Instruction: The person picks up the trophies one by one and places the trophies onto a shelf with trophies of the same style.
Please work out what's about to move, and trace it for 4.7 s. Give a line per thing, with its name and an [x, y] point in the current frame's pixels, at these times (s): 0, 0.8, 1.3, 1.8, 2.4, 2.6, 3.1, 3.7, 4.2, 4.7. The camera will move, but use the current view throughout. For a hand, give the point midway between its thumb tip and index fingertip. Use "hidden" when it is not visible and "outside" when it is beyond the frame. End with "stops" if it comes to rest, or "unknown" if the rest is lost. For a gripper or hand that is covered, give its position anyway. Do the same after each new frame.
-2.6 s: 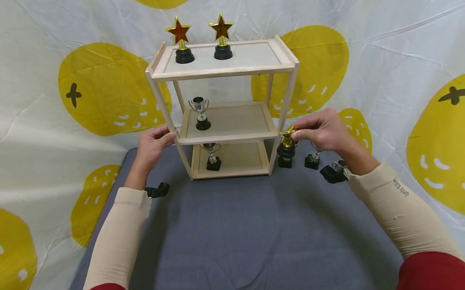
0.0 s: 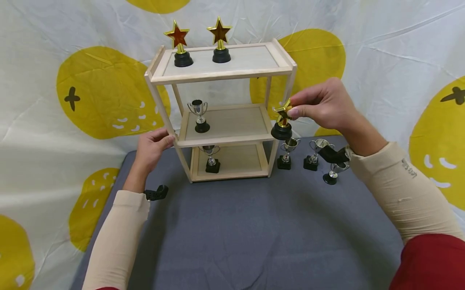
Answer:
gold star trophy with black base: [283, 122] [282, 112] [281, 105] [279, 99] [276, 91] [275, 89] [275, 80] [276, 70] [275, 63] [275, 57]
right hand: [295, 110] [291, 99] [291, 92] [289, 85] [285, 76] [284, 73] [284, 64] [285, 51] [285, 44] [285, 37]

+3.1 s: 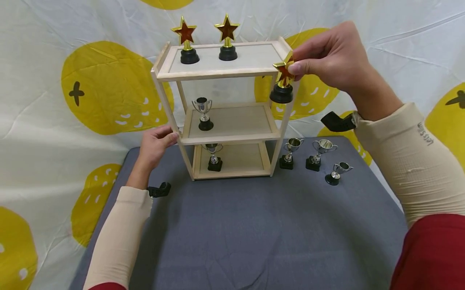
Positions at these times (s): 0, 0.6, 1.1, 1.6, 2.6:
gold star trophy with black base: [283, 79] [284, 69] [284, 62] [284, 56] [281, 41]
right hand: [293, 63] [295, 51] [295, 43] [295, 36] [292, 23]

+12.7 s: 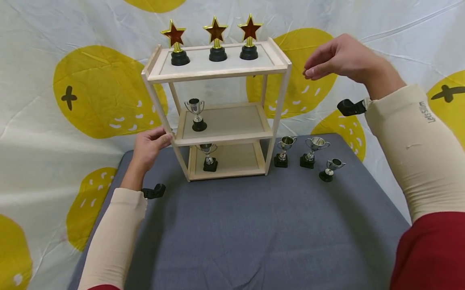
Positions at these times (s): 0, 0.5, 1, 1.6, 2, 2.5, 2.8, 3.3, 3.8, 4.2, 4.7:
right hand: [311, 72] [313, 91] [319, 116] [332, 134] [344, 143] [345, 157] [341, 162] [338, 163] stops

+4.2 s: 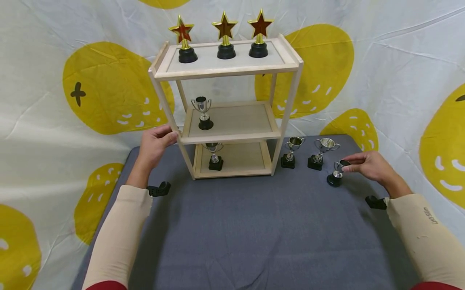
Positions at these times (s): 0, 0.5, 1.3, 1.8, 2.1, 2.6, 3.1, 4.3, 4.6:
small silver cup trophy with round base: [338, 172] [335, 173] [331, 173] [326, 172] [325, 172] [322, 171] [319, 170] [311, 169] [309, 169]
right hand: [347, 165] [345, 165] [340, 164] [336, 163] [335, 163] [331, 163] [329, 162] [320, 162] [319, 162]

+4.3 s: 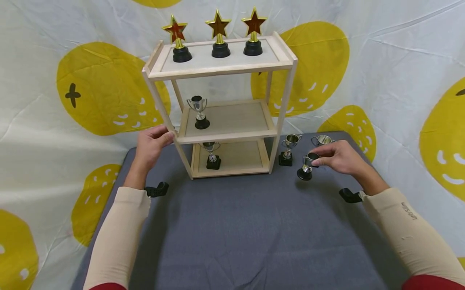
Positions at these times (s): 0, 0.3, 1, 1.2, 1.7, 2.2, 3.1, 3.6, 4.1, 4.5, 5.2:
small silver cup trophy with round base: [307, 167] [305, 167] [299, 166] [297, 167] [293, 166] [289, 165] [280, 163] [276, 160] [271, 156] [266, 152] [260, 148]
right hand: [317, 159] [315, 159] [307, 160] [305, 160] [300, 159] [298, 157] [287, 154] [283, 152] [277, 147] [273, 143] [266, 138]

